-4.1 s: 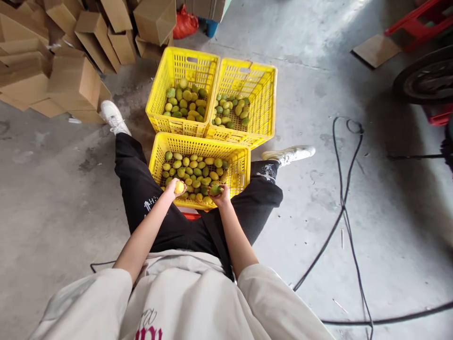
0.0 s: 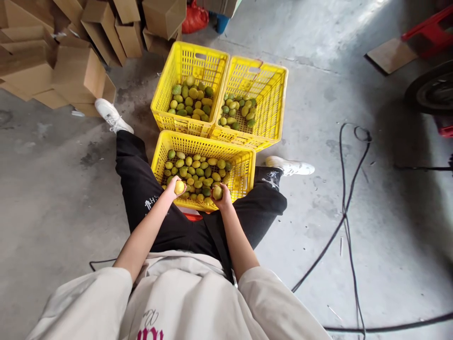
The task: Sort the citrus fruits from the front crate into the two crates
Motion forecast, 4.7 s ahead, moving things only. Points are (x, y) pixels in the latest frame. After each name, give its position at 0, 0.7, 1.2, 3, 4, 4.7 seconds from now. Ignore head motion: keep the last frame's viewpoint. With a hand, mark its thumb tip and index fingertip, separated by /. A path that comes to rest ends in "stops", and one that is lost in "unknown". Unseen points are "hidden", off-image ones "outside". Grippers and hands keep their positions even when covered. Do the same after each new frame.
right hand: (219, 184)/(217, 185) (221, 182)/(219, 185) (212, 183)/(215, 185) (206, 183)/(208, 184) (208, 182)/(210, 186) (212, 185)/(208, 185)

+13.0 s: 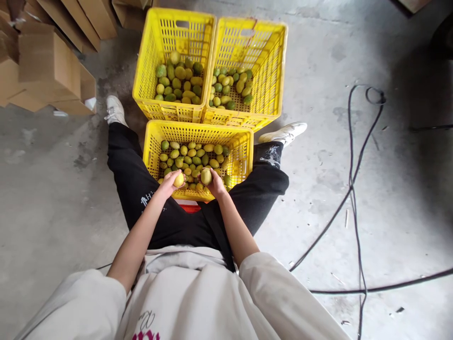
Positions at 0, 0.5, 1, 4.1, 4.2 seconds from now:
left hand: (181, 170)/(180, 172) (178, 171)/(183, 171) (177, 171)/(177, 170) (186, 188)/(188, 190) (185, 188)/(187, 190)
right hand: (208, 168)/(203, 169) (207, 168)/(201, 169) (217, 175)/(217, 176) (203, 211)/(198, 210) (203, 181)/(202, 187)

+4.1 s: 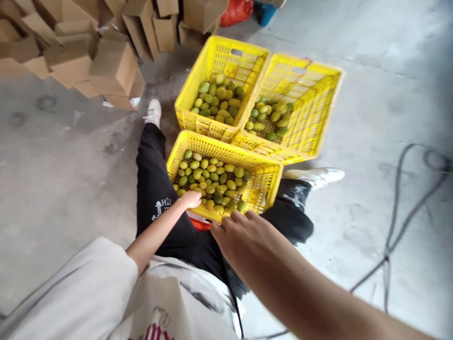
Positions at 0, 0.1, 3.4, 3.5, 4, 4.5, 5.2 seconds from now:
yellow-green citrus fruit: hidden hidden hidden hidden hidden (196, 161) (182, 167)
right hand: (221, 234)/(215, 231) (227, 203)/(223, 208) (207, 202)/(204, 204) (209, 187)/(208, 192) (224, 192)/(221, 198) (204, 175)/(202, 177) (189, 171)/(191, 169)

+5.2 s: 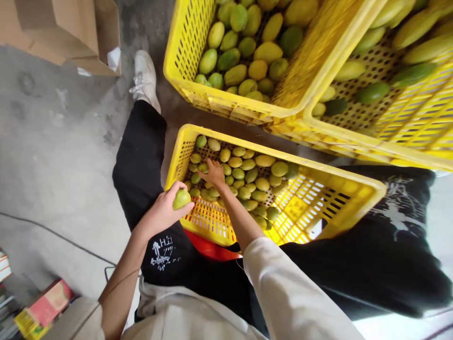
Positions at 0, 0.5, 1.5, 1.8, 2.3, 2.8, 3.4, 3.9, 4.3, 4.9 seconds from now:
yellow-green citrus fruit: (181, 198) (193, 225) (196, 225) (201, 228) (198, 227) (198, 226) (196, 230) (196, 226) stops
green citrus fruit: (203, 168) (234, 205) (244, 235) (253, 235) (245, 229) (244, 226) (253, 232) (250, 228) (247, 228) (251, 233)
left hand: (191, 204)/(185, 194) (201, 234)/(198, 215) (199, 214)/(197, 220) (205, 219)/(204, 223) (201, 216)/(204, 224) (199, 216)/(206, 218) (202, 216)/(198, 221) (197, 211)/(199, 221) (200, 212)/(196, 217) (197, 211)/(203, 217)
right hand: (201, 170)/(204, 163) (237, 198)/(228, 194) (250, 225)/(250, 227) (254, 218)/(255, 229) (245, 215)/(246, 218) (245, 216)/(249, 219) (254, 219)/(257, 226) (253, 216)/(254, 221) (251, 214)/(254, 222) (253, 220)/(255, 227)

